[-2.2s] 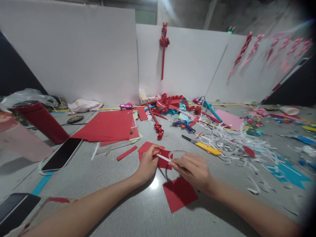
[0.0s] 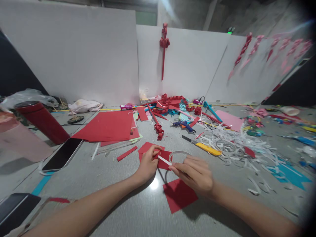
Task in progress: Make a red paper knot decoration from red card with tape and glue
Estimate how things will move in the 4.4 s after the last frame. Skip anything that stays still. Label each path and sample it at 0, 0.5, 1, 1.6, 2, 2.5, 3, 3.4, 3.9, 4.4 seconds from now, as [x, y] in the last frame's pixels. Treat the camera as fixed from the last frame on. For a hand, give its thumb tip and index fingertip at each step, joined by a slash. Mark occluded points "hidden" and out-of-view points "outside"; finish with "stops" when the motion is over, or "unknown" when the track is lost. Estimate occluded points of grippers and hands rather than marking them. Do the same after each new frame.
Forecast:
thin roll of white double-sided tape: [180, 160] [181, 157] [183, 155] [182, 156] [184, 157] [186, 156] [187, 153] stops
left hand: [161, 157]/[163, 152] [163, 156]/[163, 150] [162, 151]/[165, 154] [164, 151]/[164, 158] [162, 149]/[163, 155] [160, 147]/[162, 151] [158, 145]/[160, 150] stops
right hand: [174, 169]/[173, 169] [176, 164]/[175, 164] [178, 157]/[176, 158] [177, 158]/[176, 159] [177, 156]/[176, 154] [177, 152]/[176, 154] [178, 150]/[177, 151] [177, 148]/[178, 149] [177, 149]/[177, 150] [177, 148]/[176, 151]

